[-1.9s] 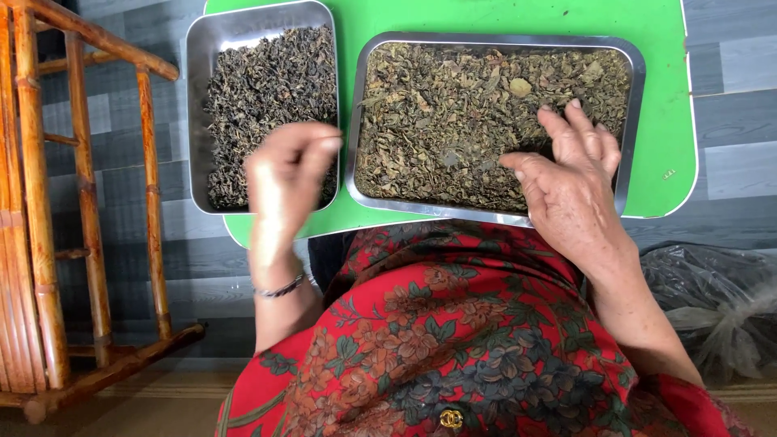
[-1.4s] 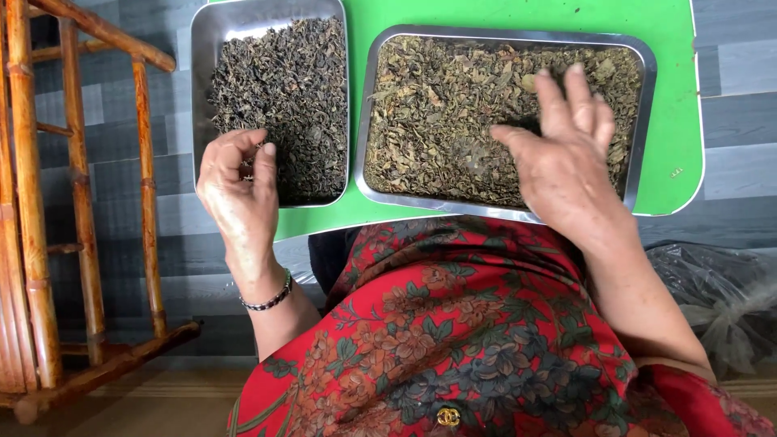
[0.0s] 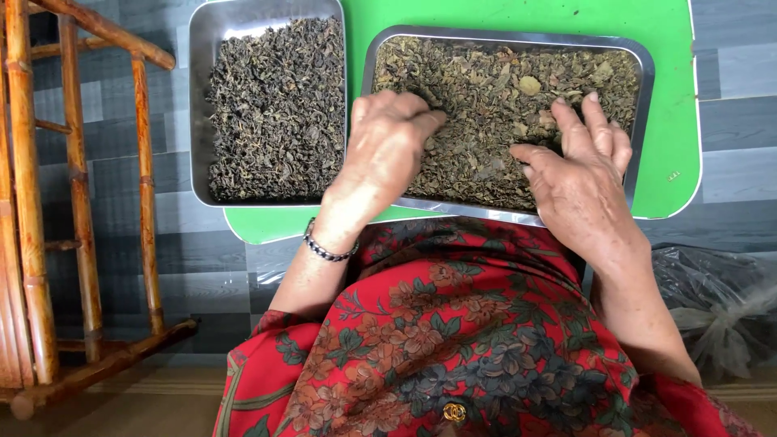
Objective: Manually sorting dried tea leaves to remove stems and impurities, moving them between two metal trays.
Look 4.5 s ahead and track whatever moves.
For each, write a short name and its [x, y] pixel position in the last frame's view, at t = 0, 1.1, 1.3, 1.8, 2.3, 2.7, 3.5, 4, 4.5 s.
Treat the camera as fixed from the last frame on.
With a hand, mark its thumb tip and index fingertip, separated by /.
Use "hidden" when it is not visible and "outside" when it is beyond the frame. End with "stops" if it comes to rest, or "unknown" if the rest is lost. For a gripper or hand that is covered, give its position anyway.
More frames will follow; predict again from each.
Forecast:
left hand: [437, 130]/[441, 119] [449, 133]/[452, 121] [451, 141]/[453, 137] [456, 141]/[462, 149] [467, 126]/[471, 119] [477, 168]/[467, 164] [478, 160]/[463, 155] [469, 147]/[466, 153] [448, 148]/[458, 153]
right hand: [531, 168]/[513, 154] [522, 174]/[493, 162] [525, 172]/[504, 167] [525, 171]/[515, 156] [530, 173]/[517, 157] [523, 175]/[512, 157] stops

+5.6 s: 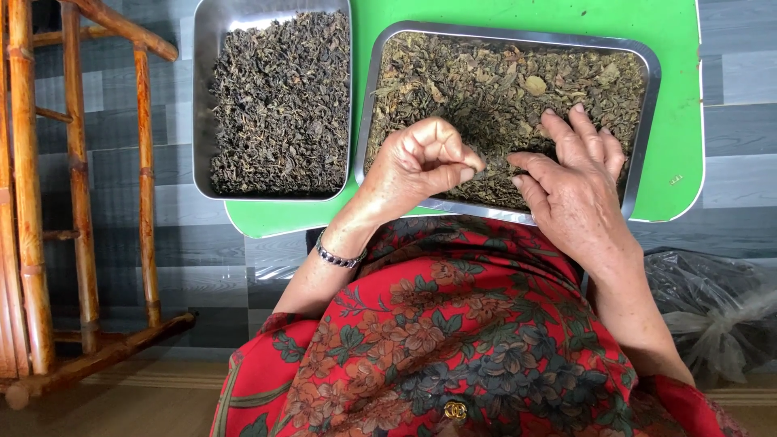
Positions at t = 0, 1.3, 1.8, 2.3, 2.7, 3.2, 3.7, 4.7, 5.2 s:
left hand: [466, 171]/[459, 161] [480, 167]/[468, 156] [274, 121]/[251, 118] [407, 142]/[417, 135] [477, 156]/[484, 161] [502, 162]/[487, 147] [471, 134]/[471, 145] [455, 160]/[466, 146] [240, 138]/[240, 132]
right hand: [520, 178]/[511, 160] [492, 169]/[493, 162] [544, 160]/[547, 152] [537, 161]/[538, 154] [536, 165]/[537, 155] [536, 165]/[536, 157] [534, 168]/[536, 160] [536, 168]/[535, 160] [534, 198]/[531, 180]

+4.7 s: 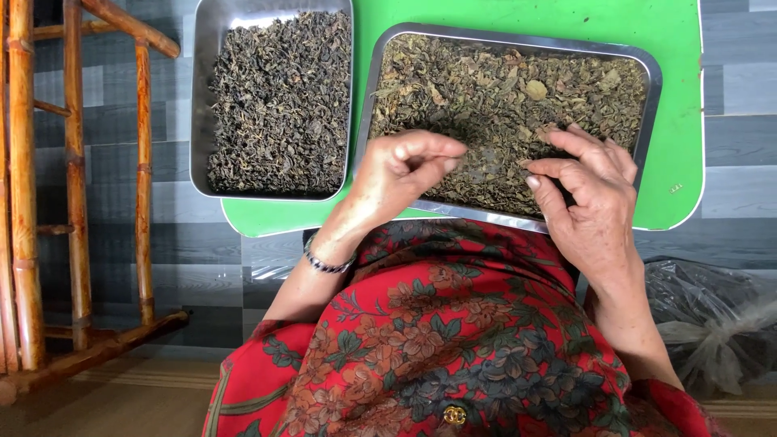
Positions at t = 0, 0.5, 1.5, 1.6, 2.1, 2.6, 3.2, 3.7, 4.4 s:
left hand: [451, 164]/[463, 150] [236, 136]/[236, 130] [426, 176]/[444, 168] [444, 180]/[455, 169] [480, 222]/[486, 176] [482, 218]/[455, 142] [476, 212]/[455, 157] [475, 169]/[461, 166] [481, 150]/[465, 164]
right hand: [532, 174]/[532, 166] [530, 204]/[528, 186] [516, 177]/[506, 143] [533, 172]/[525, 142] [526, 187]/[489, 184] [524, 172]/[505, 158] [512, 183]/[483, 153] [514, 185]/[511, 158] [515, 188]/[513, 162]

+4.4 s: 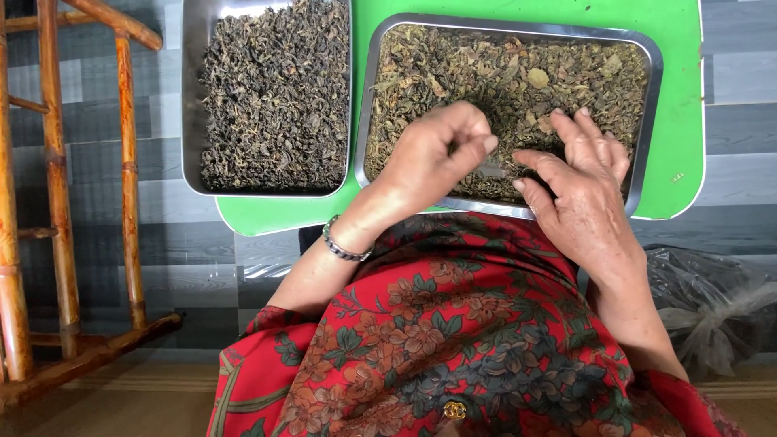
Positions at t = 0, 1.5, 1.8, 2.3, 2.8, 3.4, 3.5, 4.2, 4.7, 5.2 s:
left hand: [488, 143]/[472, 157] [476, 167]/[483, 135] [366, 131]/[365, 123] [263, 136]/[254, 148] [262, 139]/[254, 146] [428, 198]/[421, 186] [458, 216]/[443, 203] [473, 230]/[459, 171] [467, 170]/[465, 175] [469, 172]/[463, 175]
right hand: [521, 181]/[519, 154] [518, 183]/[513, 159] [518, 185]/[514, 158] [508, 169]/[484, 163] [546, 186]/[506, 189] [519, 198]/[484, 199] [514, 187]/[478, 191] [515, 182]/[482, 173] [514, 182]/[492, 173] [511, 185]/[492, 172]

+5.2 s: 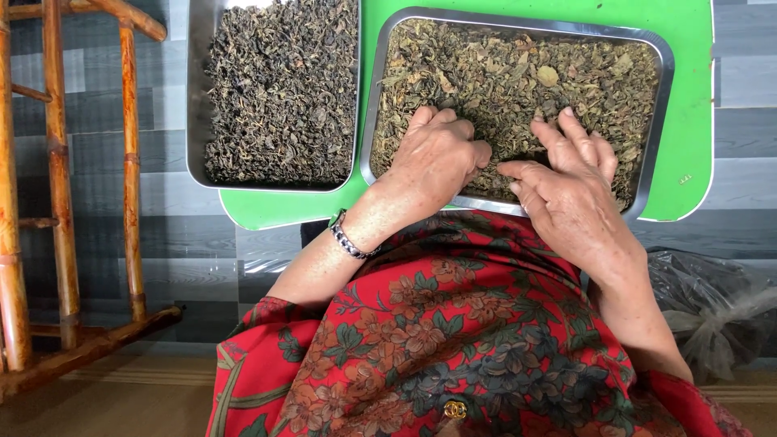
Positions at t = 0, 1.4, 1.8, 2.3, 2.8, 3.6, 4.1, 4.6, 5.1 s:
left hand: [477, 168]/[472, 171] [472, 138]/[486, 131] [452, 117]/[495, 119] [331, 116]/[330, 86] [301, 112]/[270, 73] [340, 121]/[328, 89] [344, 125]/[337, 96] [352, 127]/[345, 99] [354, 130]/[350, 103]
right hand: [521, 182]/[501, 169] [514, 186]/[506, 168] [514, 185]/[501, 169] [519, 183]/[500, 168] [516, 174]/[490, 173] [489, 181]/[492, 120] [503, 144]/[482, 150] [467, 183]/[462, 167] [467, 160]/[475, 166]

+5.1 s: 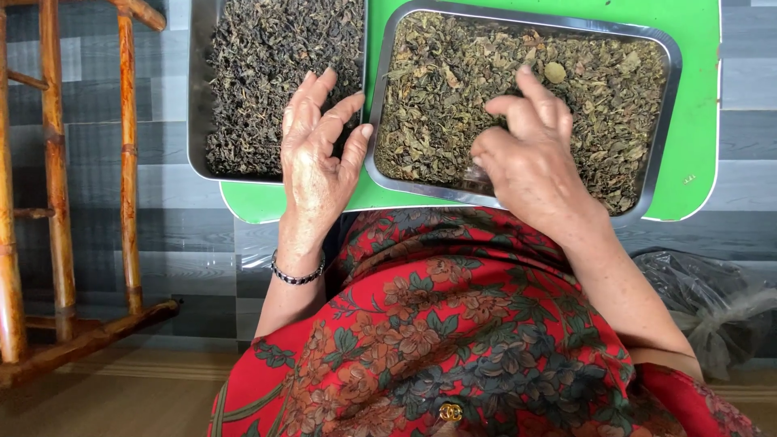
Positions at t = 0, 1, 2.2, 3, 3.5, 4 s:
left hand: [365, 124]/[360, 97] [516, 164]/[525, 145] [501, 148]/[494, 177] [463, 168]/[501, 167] [475, 173]/[474, 154] [475, 170]/[465, 142]
right hand: [477, 157]/[485, 163] [521, 159]/[518, 149] [529, 182]/[529, 175] [523, 183]/[526, 176] [494, 197]/[491, 174] [475, 199]/[480, 170]

